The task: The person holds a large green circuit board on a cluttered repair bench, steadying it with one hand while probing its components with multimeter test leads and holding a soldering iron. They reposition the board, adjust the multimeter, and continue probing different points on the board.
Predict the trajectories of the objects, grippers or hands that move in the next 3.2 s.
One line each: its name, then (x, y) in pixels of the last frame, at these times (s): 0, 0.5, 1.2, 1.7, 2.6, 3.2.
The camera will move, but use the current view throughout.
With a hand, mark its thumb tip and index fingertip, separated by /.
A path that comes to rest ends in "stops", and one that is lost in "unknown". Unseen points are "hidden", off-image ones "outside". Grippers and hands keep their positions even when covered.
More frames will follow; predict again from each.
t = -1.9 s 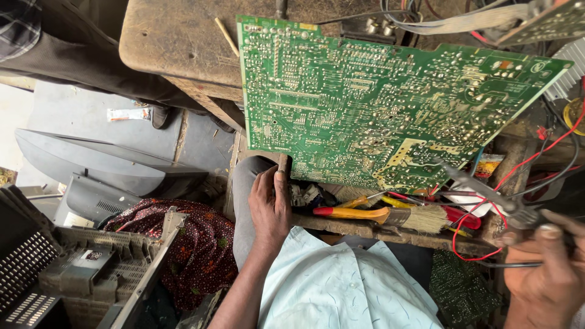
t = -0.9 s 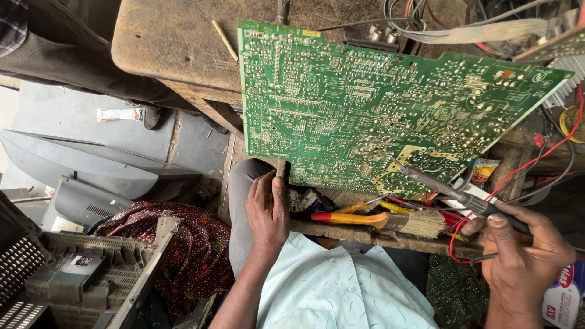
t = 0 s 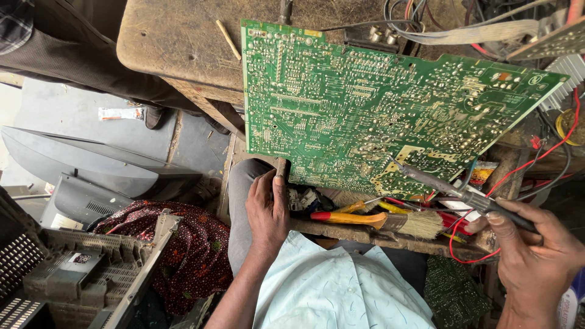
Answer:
black-handled soldering iron: (468, 197) (479, 213) (484, 231) (506, 226) (480, 197) (474, 202)
left hand: (278, 177)/(277, 172) (283, 192)/(282, 186) (273, 207)/(274, 198) (282, 197)/(280, 189) (290, 174)/(288, 170) (287, 173)/(286, 169)
right hand: (494, 214)/(501, 208) (502, 231)/(507, 222) (515, 252)/(514, 243) (542, 249)/(540, 248) (511, 216)/(511, 214) (495, 219)/(495, 216)

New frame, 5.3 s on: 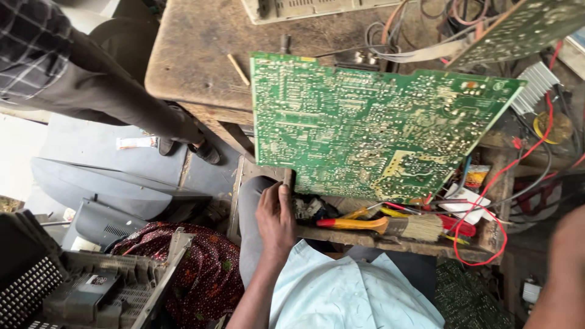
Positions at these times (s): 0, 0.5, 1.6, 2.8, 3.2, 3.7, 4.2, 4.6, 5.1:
left hand: (282, 187)/(284, 183) (245, 188)/(250, 182) (261, 174)/(267, 172) (300, 163)/(308, 169) (291, 183)/(299, 191) (283, 189)/(294, 195) (285, 181)/(293, 178) (285, 180)/(291, 177) (293, 181)/(299, 180)

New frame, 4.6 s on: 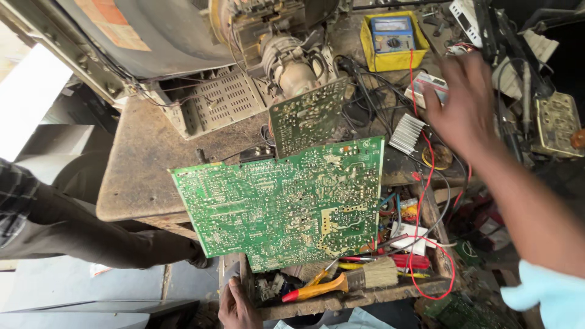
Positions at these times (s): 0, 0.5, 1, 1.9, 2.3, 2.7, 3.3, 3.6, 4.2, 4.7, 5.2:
blue multimeter in yellow case: (393, 40) (392, 40) hidden hidden (565, 135) (450, 185) (425, 153) stops
red test lead with probe: (416, 237) (416, 237) (416, 237) (499, 180) (451, 308) outside outside (479, 297) (520, 313) outside outside
black test lead: (439, 218) (439, 218) (439, 218) (440, 281) (441, 313) outside (450, 317) (403, 299) (395, 254) (303, 298) (337, 301)
left hand: (232, 281)/(241, 275) (237, 281)/(247, 276) (254, 294)/(228, 295) (515, 230)/(467, 172) outside outside outside outside outside/(468, 322) outside/(347, 305) outside
right hand: (427, 89)/(440, 68) (388, 56)/(396, 40) (449, 82)/(448, 81) (534, 197)/(535, 191) (554, 260)/(556, 251) (468, 243)/(484, 236) (453, 186)/(452, 173) (509, 278)/(499, 268) (463, 324)/(444, 320) outside outside

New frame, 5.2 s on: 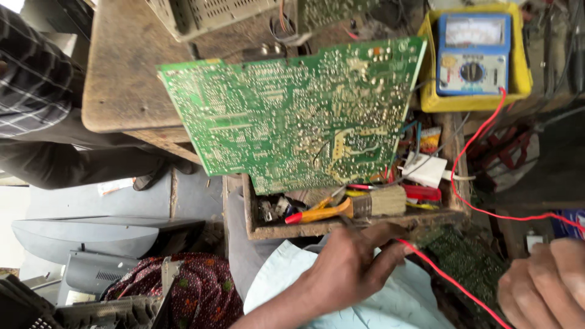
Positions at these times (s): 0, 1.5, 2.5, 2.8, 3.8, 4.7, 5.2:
red test lead with probe: (448, 279) (441, 213) (388, 221) (391, 215) (429, 200) (464, 160) (451, 161)
black test lead: (343, 219) (377, 233) (363, 181) (383, 200) (394, 184) (391, 182) (395, 179)
left hand: (405, 253)/(404, 240) (347, 202)/(336, 172) (349, 132)/(337, 96) (397, 94)/(406, 79) (405, 91)/(432, 61) (413, 92)/(441, 63) (415, 89)/(445, 61)
right hand: (497, 300)/(497, 267) (418, 241)/(422, 221) (393, 244)/(379, 225) (386, 244)/(385, 218) (414, 211)/(416, 190) (445, 150)/(469, 131) (431, 151)/(454, 131)

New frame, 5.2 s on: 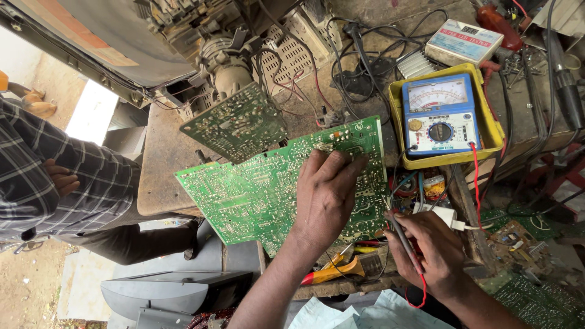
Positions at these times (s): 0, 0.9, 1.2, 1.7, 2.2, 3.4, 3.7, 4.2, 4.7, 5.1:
red test lead with probe: (404, 241) (396, 217) (392, 209) (389, 205) (388, 205) (395, 199) stops
right hand: (387, 229)/(399, 213) (380, 202)/(386, 185) (379, 195)/(383, 177) (379, 190)/(382, 175) (376, 191)/(379, 176) (384, 189)/(387, 170) stops

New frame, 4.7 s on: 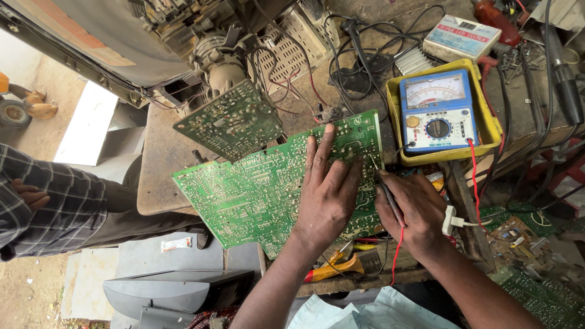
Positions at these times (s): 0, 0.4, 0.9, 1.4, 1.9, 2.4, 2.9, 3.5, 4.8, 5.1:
black test lead: (335, 268) (336, 270) (338, 270) (337, 270) (339, 272) (338, 272) hidden hidden (346, 276) (344, 277)
left hand: (353, 185)/(361, 156) (356, 182)/(365, 156) (358, 185)/(365, 155) (358, 187)/(364, 156) (359, 186)/(366, 156) (359, 185)/(366, 157) (357, 184)/(362, 166) (355, 190)/(359, 170) (357, 185)/(365, 153) (357, 183)/(365, 156)

